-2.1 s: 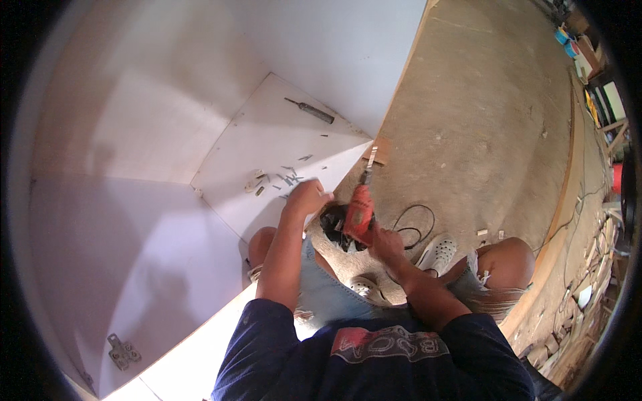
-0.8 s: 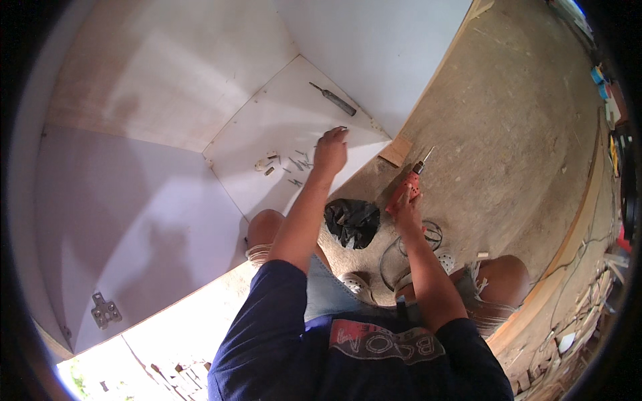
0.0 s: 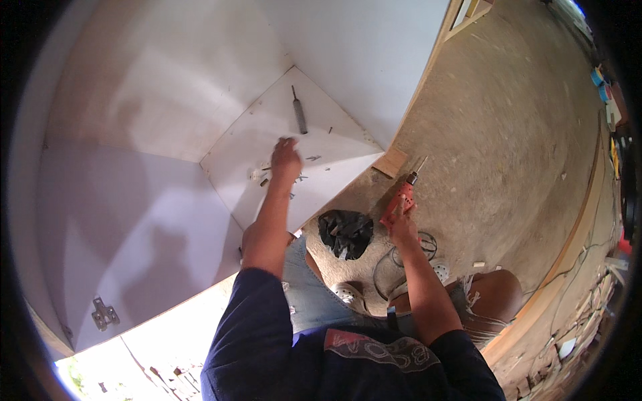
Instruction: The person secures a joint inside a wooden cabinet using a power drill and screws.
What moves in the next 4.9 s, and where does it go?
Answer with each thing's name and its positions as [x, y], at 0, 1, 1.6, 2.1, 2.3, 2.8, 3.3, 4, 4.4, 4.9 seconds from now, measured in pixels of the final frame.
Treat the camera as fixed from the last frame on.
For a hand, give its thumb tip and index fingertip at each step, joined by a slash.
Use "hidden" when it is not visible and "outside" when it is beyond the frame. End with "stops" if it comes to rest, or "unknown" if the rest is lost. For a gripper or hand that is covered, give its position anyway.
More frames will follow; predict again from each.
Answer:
gray pointed hand tool: [299, 113] [303, 101] stops
small beige corner bracket: hidden [306, 126] [319, 105] [314, 89] [317, 86] [313, 84] stops
left hand: [297, 154]/[300, 142] [303, 126]/[302, 124] [312, 109]/[309, 104] [319, 92]/[312, 89] [317, 88]/[313, 86] [311, 87]/[306, 83] [311, 84]/[305, 81] [317, 86]/[312, 82] [314, 86]/[309, 85] [313, 86]/[306, 84]

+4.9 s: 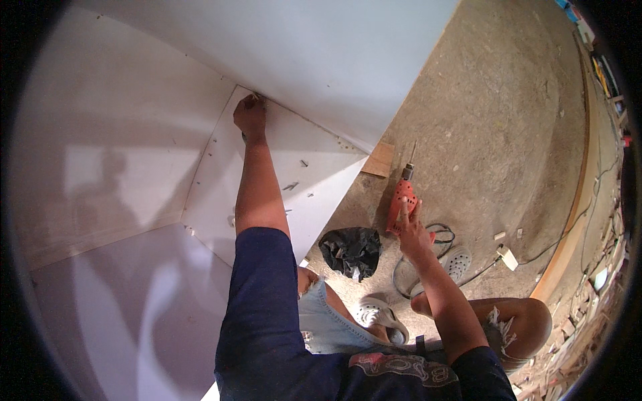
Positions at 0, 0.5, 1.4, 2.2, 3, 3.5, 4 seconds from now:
red corded power drill: [401, 203] [403, 203] [399, 201] [395, 203] [320, 219] [288, 197] [284, 205]
left hand: [260, 98]/[252, 98] [257, 93]/[253, 94] [251, 145]/[245, 135] [337, 228]/[321, 208] [321, 227]/[331, 221] [293, 207]/[293, 206] [285, 214]/[288, 215]
right hand: [403, 232]/[406, 199] [402, 233]/[404, 200] [398, 229]/[400, 199] [395, 236]/[406, 191] [342, 262]/[326, 217] [316, 229]/[298, 191] [302, 233]/[289, 194]

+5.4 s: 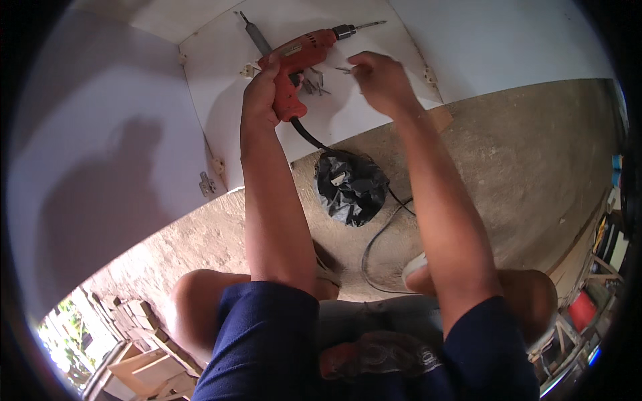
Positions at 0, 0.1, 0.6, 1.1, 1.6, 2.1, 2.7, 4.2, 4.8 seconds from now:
red corded power drill: [299, 55] [297, 58] [299, 56] [279, 69] [282, 63] [281, 60] [286, 54] [265, 16] [271, 15]
metal screw: [353, 66] [354, 58] [356, 34] [358, 17] [355, 19] [355, 15] [343, 0] outside outside
left hand: [273, 55]/[283, 64] [270, 57]/[281, 66] [272, 60]/[287, 68] [252, 76]/[268, 83] [252, 70]/[269, 75] [257, 65]/[272, 69] [260, 73]/[271, 76] [244, 16]/[256, 26] [248, 15]/[264, 23]
right hand: [352, 68]/[347, 61] [378, 61]/[373, 60] [373, 59]/[378, 58] [364, 14]/[363, 15] [358, 14]/[360, 16] [359, 11]/[360, 12] [248, 71]/[239, 51] outside outside

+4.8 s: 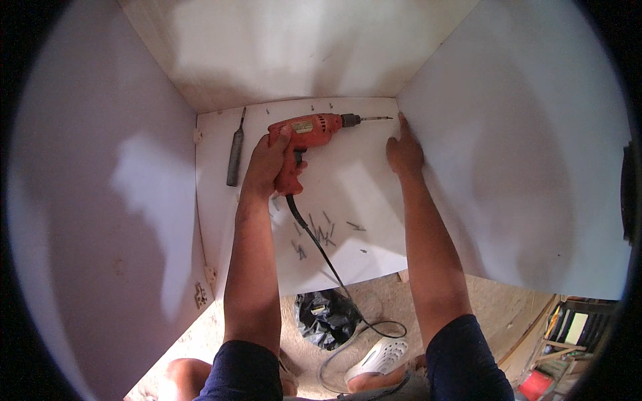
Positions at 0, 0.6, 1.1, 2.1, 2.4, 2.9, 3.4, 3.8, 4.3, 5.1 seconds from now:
left hand: [287, 125]/[294, 135] [283, 128]/[286, 141] [284, 129]/[288, 140] [279, 136]/[285, 145] stops
right hand: [393, 138]/[404, 114] [385, 125]/[390, 114] [382, 125]/[388, 118] [381, 126]/[388, 117] [377, 125]/[383, 117] stops

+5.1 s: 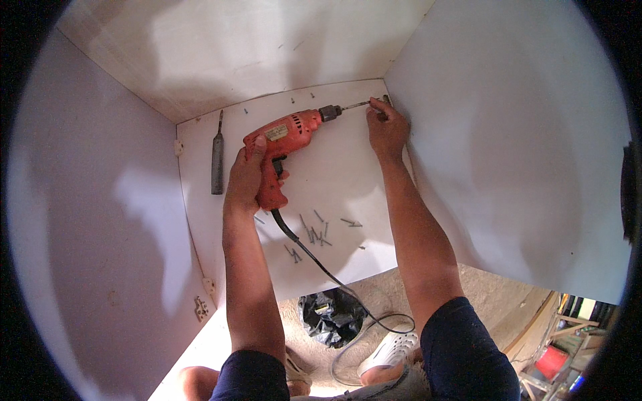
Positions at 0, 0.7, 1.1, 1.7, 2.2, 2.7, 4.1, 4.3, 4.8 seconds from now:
right hand: [370, 109]/[372, 101] [369, 111]/[375, 98] [379, 112]/[385, 101] [377, 112]/[390, 99] [380, 105]/[391, 101] [388, 107]/[391, 104] [391, 113]/[391, 115] [390, 110]/[392, 112] [393, 94]/[398, 94]

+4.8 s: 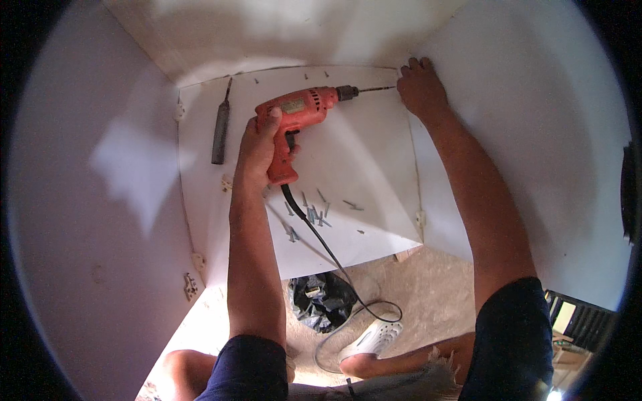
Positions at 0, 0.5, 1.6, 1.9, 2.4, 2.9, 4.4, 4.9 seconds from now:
red corded power drill: [297, 109] [302, 104] [308, 100] [311, 99] [311, 98] [308, 100] [314, 96] [322, 94]
left hand: [278, 104]/[283, 116] [286, 96]/[287, 107] [294, 91]/[294, 102] [297, 91]/[294, 102] [298, 87]/[299, 99] [295, 88]/[294, 100] [313, 120]/[293, 102] [314, 114]/[301, 104]

